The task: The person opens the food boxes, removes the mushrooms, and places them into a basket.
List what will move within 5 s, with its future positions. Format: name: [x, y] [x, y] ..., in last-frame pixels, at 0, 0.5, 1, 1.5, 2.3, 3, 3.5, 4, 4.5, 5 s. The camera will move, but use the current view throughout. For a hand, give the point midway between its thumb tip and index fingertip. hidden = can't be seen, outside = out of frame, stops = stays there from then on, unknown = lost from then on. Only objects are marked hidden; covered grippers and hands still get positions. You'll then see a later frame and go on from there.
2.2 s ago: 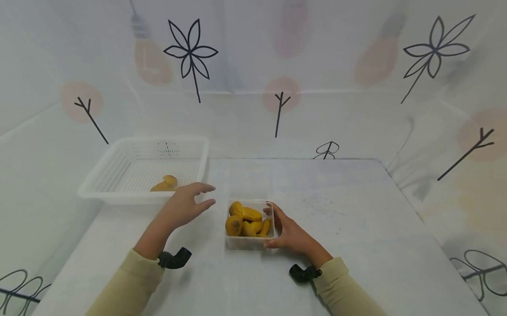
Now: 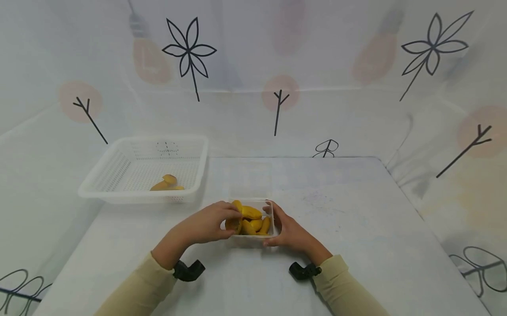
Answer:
yellow mushroom with slim stem: [234, 225] [234, 225] [232, 220] [232, 223] [232, 216] [219, 199] [205, 190] [191, 181] [179, 178] [174, 179]
left hand: [245, 228] [244, 229] [242, 222] [245, 230] [241, 219] [225, 199] [209, 191] [194, 180] [179, 175] [174, 174]

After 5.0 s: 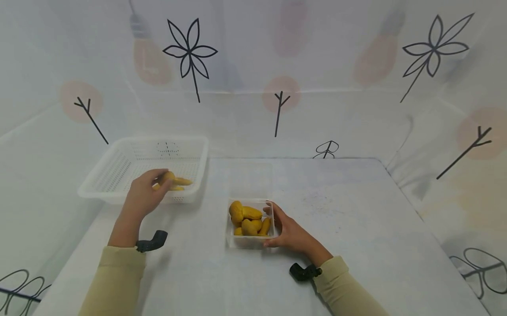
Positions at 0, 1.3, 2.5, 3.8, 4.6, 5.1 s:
left hand: [175, 175] [182, 181] [211, 191] [238, 212] [247, 214] [248, 216]

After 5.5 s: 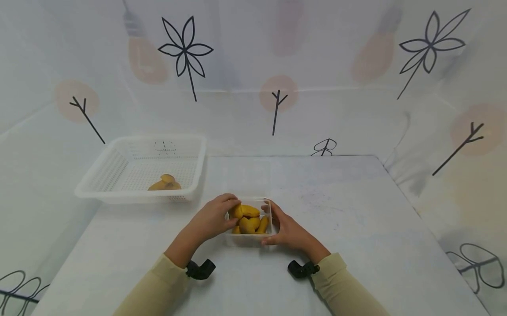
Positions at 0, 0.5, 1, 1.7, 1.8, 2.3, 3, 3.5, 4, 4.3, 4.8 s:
yellow mushroom with thick stem: [243, 211] [242, 210] [235, 206] [221, 194] [219, 193] [207, 187] [188, 184] [179, 183] [174, 182] stops
left hand: [247, 214] [245, 213] [237, 207] [221, 196] [219, 195] [207, 190] [188, 187] [178, 185] [174, 183] [174, 183] [169, 180]

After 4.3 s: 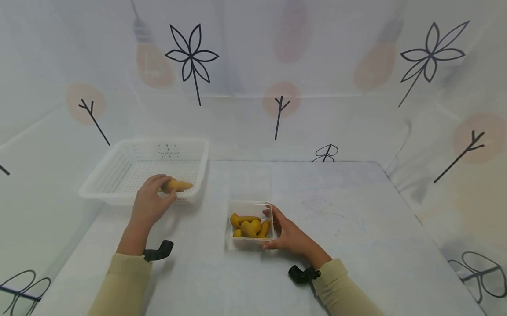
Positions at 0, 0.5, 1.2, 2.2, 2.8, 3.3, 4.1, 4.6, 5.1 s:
yellow mushroom with thick stem: [177, 185] [177, 185] [179, 184] [194, 169] stops
left hand: [178, 185] [172, 183] [183, 188] [200, 190] [224, 200] [238, 212] [250, 221] [254, 228] [256, 232]

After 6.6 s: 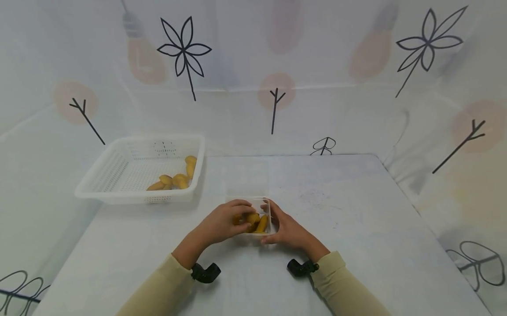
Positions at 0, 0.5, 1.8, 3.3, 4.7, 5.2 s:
yellow mushroom with lobed cap: [250, 219] [247, 217] [215, 184] [175, 167] [165, 181] hidden
left hand: [260, 221] [254, 218] [214, 185] [173, 166] [181, 173] [191, 172]

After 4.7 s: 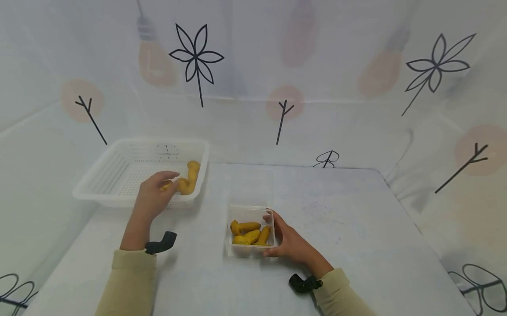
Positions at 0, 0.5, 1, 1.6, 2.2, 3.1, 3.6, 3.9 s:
left hand: [185, 179] [196, 179] [220, 189] [243, 208] [255, 222] [252, 235] [247, 238] [248, 238]

